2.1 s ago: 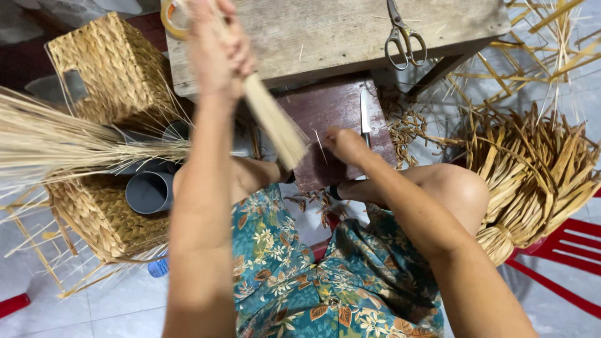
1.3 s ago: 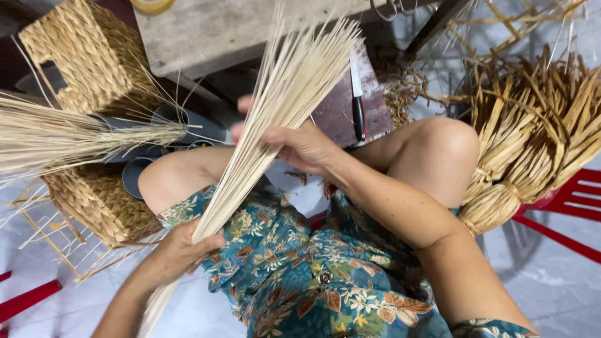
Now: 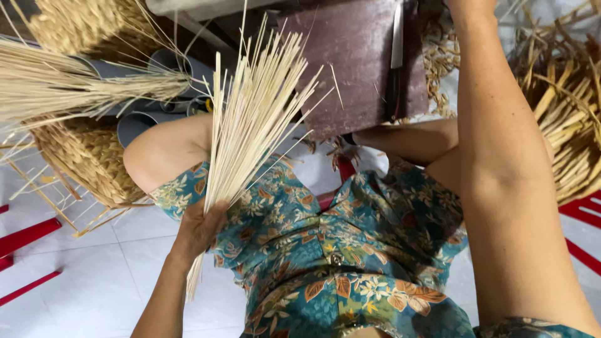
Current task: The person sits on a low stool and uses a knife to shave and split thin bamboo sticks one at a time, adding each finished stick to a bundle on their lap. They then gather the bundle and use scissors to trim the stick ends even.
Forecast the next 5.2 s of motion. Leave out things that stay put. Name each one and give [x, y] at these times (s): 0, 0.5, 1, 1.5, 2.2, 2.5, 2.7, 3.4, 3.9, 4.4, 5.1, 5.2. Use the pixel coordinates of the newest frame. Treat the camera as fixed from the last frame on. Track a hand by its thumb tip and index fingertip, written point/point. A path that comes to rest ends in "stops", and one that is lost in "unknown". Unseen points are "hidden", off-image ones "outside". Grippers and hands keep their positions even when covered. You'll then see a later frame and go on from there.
bundle of thin bamboo sticks: [235, 161] [246, 175] [256, 183] [255, 183] [258, 169] [259, 121] [273, 66] [324, 28] [320, 34] [317, 35] outside outside
large metal scissors: hidden [490, 17] [404, 104] [385, 107] [432, 129] [479, 96] [529, 70] [552, 79] [540, 76] [532, 82] [535, 60] [539, 57]
left hand: [223, 200]/[226, 212] [229, 208]/[235, 205] [238, 214]/[240, 204] [234, 211]/[240, 198] [234, 198]/[237, 202] [226, 157]/[233, 142] [241, 98]/[243, 94] [281, 50]/[282, 46] [282, 52]/[289, 37] [280, 53]/[287, 38] [277, 33]/[279, 41] [274, 38]/[276, 44]

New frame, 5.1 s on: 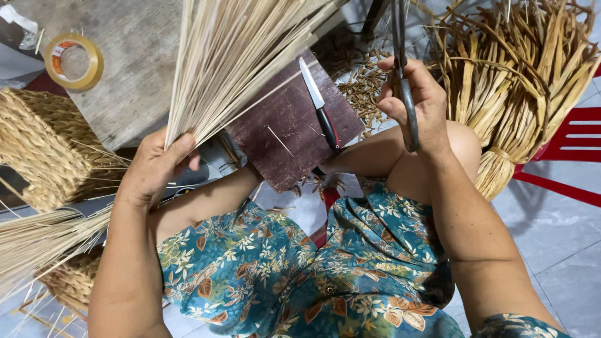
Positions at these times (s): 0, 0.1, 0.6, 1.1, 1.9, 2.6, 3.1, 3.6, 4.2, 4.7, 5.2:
bundle of thin bamboo sticks: [201, 105] [196, 108] [203, 120] [206, 123] [197, 108] [199, 108] [189, 112] [192, 114] [193, 117] [194, 117] [189, 116]
large metal scissors: [402, 71] [403, 68] [387, 71] [382, 73] [387, 65] [343, 61] [319, 80] [318, 80] [320, 71] stops
left hand: [192, 138]/[199, 141] [191, 143]/[196, 144] [197, 150]/[195, 150] [200, 155]/[197, 157] [188, 138]/[195, 149] [186, 135]/[197, 155] [179, 135]/[199, 149] [184, 138]/[196, 149] [184, 142]/[195, 154] [182, 141]/[197, 155] [175, 138]/[196, 146]
right hand: [380, 102]/[386, 66] [381, 99]/[389, 62] [368, 106]/[377, 62] [363, 108]/[372, 67] [365, 101]/[375, 62] [327, 98]/[330, 53] [311, 115]/[316, 71] [310, 114]/[314, 76] [308, 106]/[314, 68] [309, 100]/[321, 61] [309, 107]/[311, 71]

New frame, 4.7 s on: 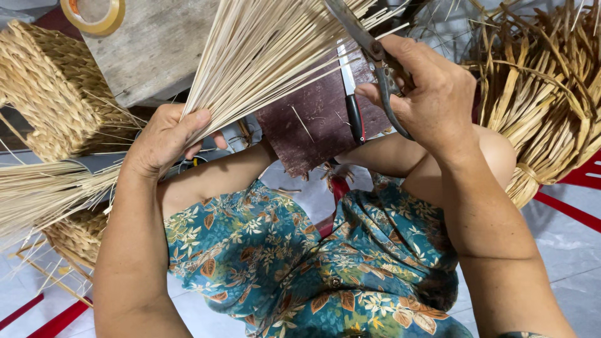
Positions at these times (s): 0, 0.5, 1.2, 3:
bundle of thin bamboo sticks: [224, 86] [219, 84] [212, 85] [206, 70]
large metal scissors: [376, 54] [372, 57] [371, 57] outside
left hand: [208, 112]/[220, 129] [202, 107]/[221, 118] [204, 110]/[211, 123] [197, 104]/[202, 116]
right hand: [358, 87]/[382, 46] [354, 95]/[364, 55] [352, 97]/[364, 57] outside

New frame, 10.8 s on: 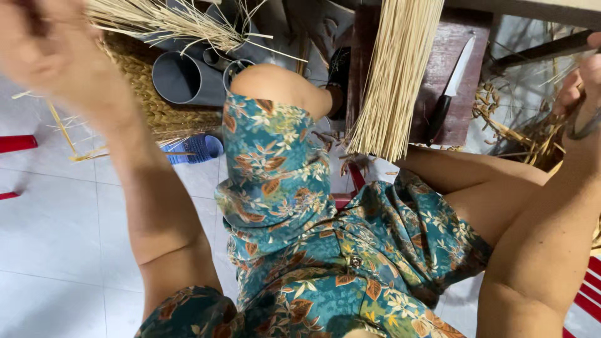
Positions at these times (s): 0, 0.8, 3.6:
large metal scissors: [584, 120] [581, 112] outside
left hand: [62, 1]/[66, 1] outside unknown
right hand: [587, 62]/[592, 48] [581, 63]/[587, 52] outside

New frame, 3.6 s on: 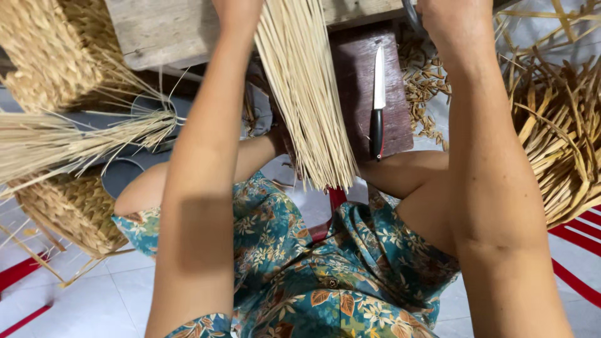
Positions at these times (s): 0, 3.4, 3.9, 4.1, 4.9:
bundle of thin bamboo sticks: [300, 61] [300, 61] [315, 116] [313, 112] [313, 75]
large metal scissors: [412, 13] hidden hidden hidden [379, 97]

